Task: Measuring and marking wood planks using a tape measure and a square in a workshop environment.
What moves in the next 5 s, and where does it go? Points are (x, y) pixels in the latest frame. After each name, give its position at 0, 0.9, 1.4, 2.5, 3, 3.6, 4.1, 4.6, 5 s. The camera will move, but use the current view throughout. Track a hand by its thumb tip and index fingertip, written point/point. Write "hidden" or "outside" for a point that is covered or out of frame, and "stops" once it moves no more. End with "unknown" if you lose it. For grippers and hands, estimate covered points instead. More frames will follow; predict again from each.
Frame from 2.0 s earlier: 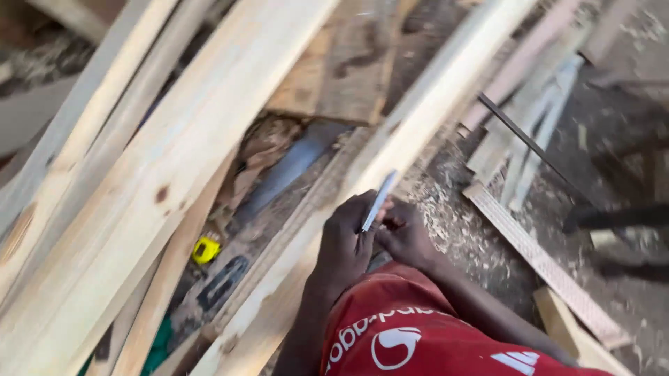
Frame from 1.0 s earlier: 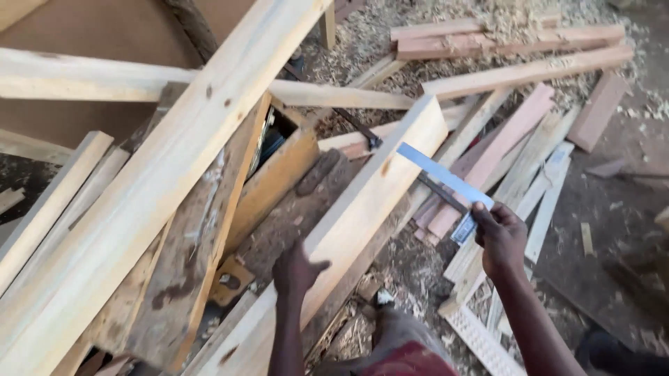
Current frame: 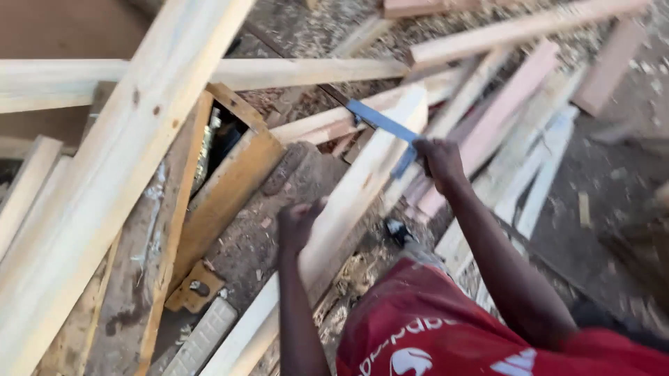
metal try square: (395, 129) (388, 115) (386, 116) (399, 98) (397, 100) (372, 133) stops
red pencil: hidden (437, 93) (408, 115) (412, 96) (418, 102) (426, 109) (388, 132) (395, 133) (400, 134)
long narrow pale plank with pencil marks: (310, 248) (299, 286) stops
left hand: (329, 205)/(316, 228) (414, 147)/(407, 122) (414, 154)/(406, 127) (423, 137)/(421, 108) (421, 140)/(418, 113) (397, 175)/(396, 146) (394, 172)/(392, 148) stops
right hand: (417, 146)/(423, 156) (442, 104)/(436, 74) (408, 116)/(401, 112) (419, 95)/(411, 91) (415, 101)/(408, 97) (430, 108)/(423, 106) (395, 133)/(386, 130) (390, 135)/(381, 132) (388, 134)/(381, 133)

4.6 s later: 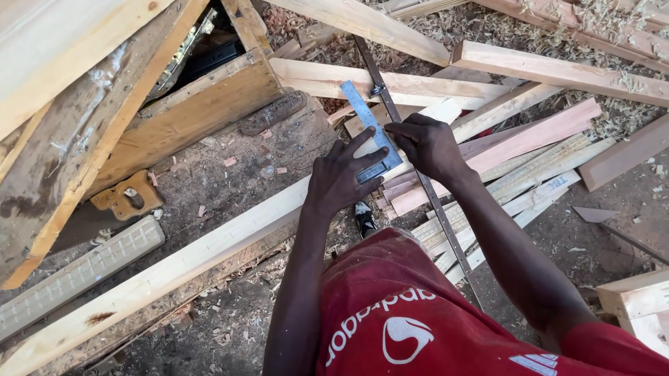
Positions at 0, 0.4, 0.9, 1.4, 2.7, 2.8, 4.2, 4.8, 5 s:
metal try square: (373, 126) (374, 126) (364, 132) (344, 144) (319, 160) (317, 159) (297, 168) (289, 170) (266, 184)
red pencil: (401, 137) (406, 140) (412, 145) (371, 145) (368, 155) (360, 156) (320, 174) (331, 203) (313, 190)
left hand: (380, 181)/(389, 151) (383, 179)/(389, 151) (371, 186)/(379, 155) (350, 197)/(357, 171) (332, 213)/(335, 184) (332, 214)/(334, 184) (305, 221)/(314, 194) (302, 226)/(310, 194) (280, 241)/(286, 213)
right hand: (395, 136)/(387, 128) (394, 134)/(387, 129) (419, 149)/(412, 147) (375, 150)/(369, 143) (374, 159)/(369, 154) (367, 161)/(362, 156) (326, 180)/(320, 173) (340, 207)/(339, 208) (318, 194)/(312, 189)

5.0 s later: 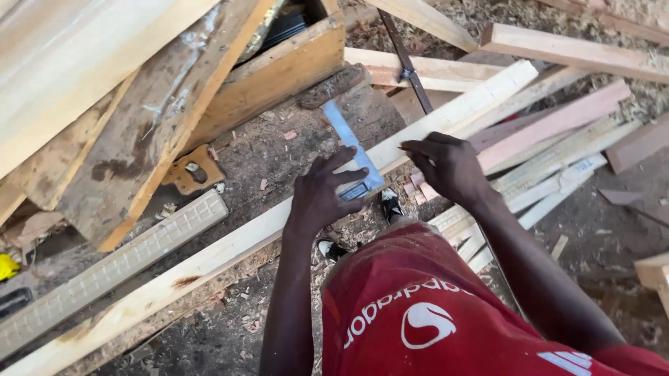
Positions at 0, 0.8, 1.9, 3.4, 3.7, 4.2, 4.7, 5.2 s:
metal try square: (353, 146) (358, 146) (327, 168) (282, 195) (287, 191) (289, 193) (290, 193) (271, 201)
red pencil: (405, 149) hidden (375, 196) (316, 198) hidden hidden hidden (311, 219)
left hand: (368, 203)/(372, 176) (365, 198)/(372, 172) (336, 219)/(341, 190) (292, 245)/(298, 218) (297, 238)/(303, 211) (297, 240)/(304, 212) (297, 244)/(303, 215) (280, 262)/(284, 231)
right hand: (410, 154)/(403, 149) (395, 183)/(396, 186) (379, 203)/(377, 202) (320, 202)/(313, 195) (314, 198)/(305, 190) (312, 201)/(301, 195) (347, 249)/(348, 251) (316, 227)/(306, 216)

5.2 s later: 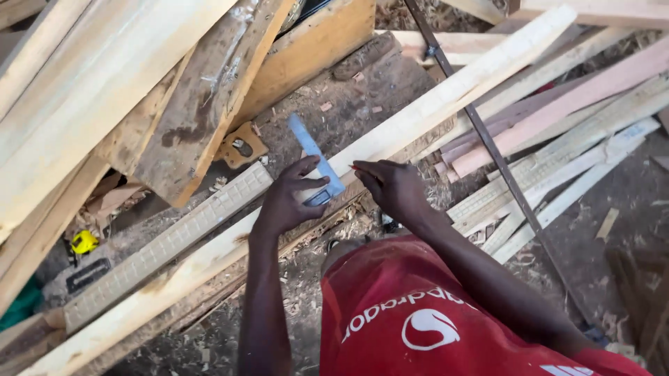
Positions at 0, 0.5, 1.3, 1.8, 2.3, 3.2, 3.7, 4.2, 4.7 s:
metal try square: (317, 157) (326, 151) (325, 148) (305, 162) (308, 163) (280, 181) (278, 179) (281, 181) (274, 195)
red pencil: (355, 168) (336, 178) (322, 177) (314, 177) (303, 184) (283, 196) (275, 199) (286, 235) (297, 273)
left hand: (328, 214)/(329, 185) (319, 207)/(323, 181) (317, 212)/(323, 186) (296, 223)/(301, 197) (295, 224)/(300, 200) (267, 245)/(273, 220) (265, 246)/(269, 221) (264, 248)/(270, 221) (258, 252)/(260, 231)
right hand: (361, 176)/(351, 166) (335, 183)/(331, 174) (356, 202)/(360, 202) (317, 185)/(312, 178) (311, 185)/(305, 180) (286, 203)/(281, 195) (280, 207)/(274, 200) (303, 240)/(304, 240) (293, 275)/(291, 268)

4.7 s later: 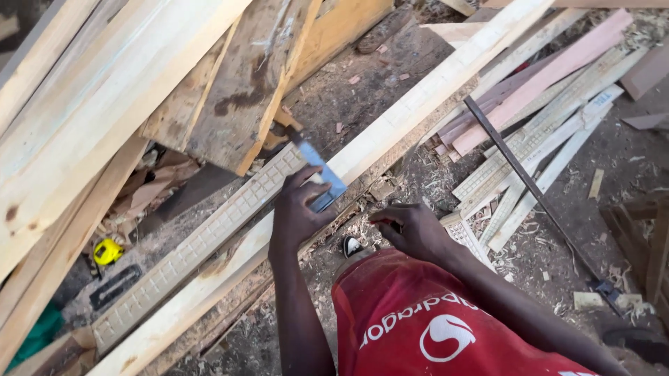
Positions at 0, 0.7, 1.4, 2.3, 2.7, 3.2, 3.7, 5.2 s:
metal try square: (321, 167) (306, 183) (328, 114) (324, 119) stops
red pencil: (380, 221) (301, 179) (334, 115) (430, 138) (385, 158) (313, 191) (351, 157) hidden
yellow tape measure: (107, 252) (107, 252) (107, 252) (161, 247) (186, 244) (279, 210) (300, 197) (317, 194)
left hand: (334, 209)/(333, 187) (297, 201)/(288, 190) (138, 259)/(129, 264) unknown
right hand: (377, 223)/(371, 219) (308, 180)/(295, 178) (338, 110)/(334, 106) (440, 143)/(430, 136) (385, 174)/(384, 159) (296, 204)/(285, 186) (345, 162)/(347, 158) outside

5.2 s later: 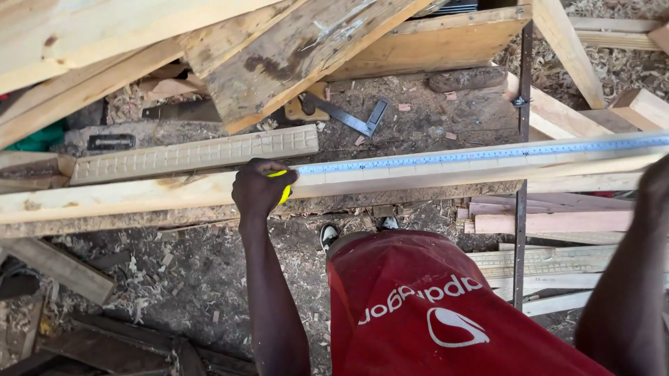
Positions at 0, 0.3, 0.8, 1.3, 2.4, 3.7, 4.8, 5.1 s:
red pencil: hidden (442, 171) (333, 189) (337, 197) (346, 188) (373, 177) (326, 192) (359, 159)
yellow tape measure: (280, 185) (276, 189) (267, 189) (256, 182) (263, 184) (249, 186) (246, 197) (237, 196)
left hand: (298, 178)/(289, 173) (295, 180)/(286, 176) (291, 179)/(283, 178) (284, 180)/(280, 182) (290, 180)/(282, 180) (280, 173)/(277, 170) (272, 182)/(274, 179) (271, 180)/(273, 176)
right hand: (621, 134)/(615, 121) (437, 165)/(434, 155) (319, 180)/(326, 183) (324, 189)/(327, 194) (333, 181)/(337, 184) (357, 168)/(362, 163) (313, 187)/(317, 186) (349, 154)/(347, 153)

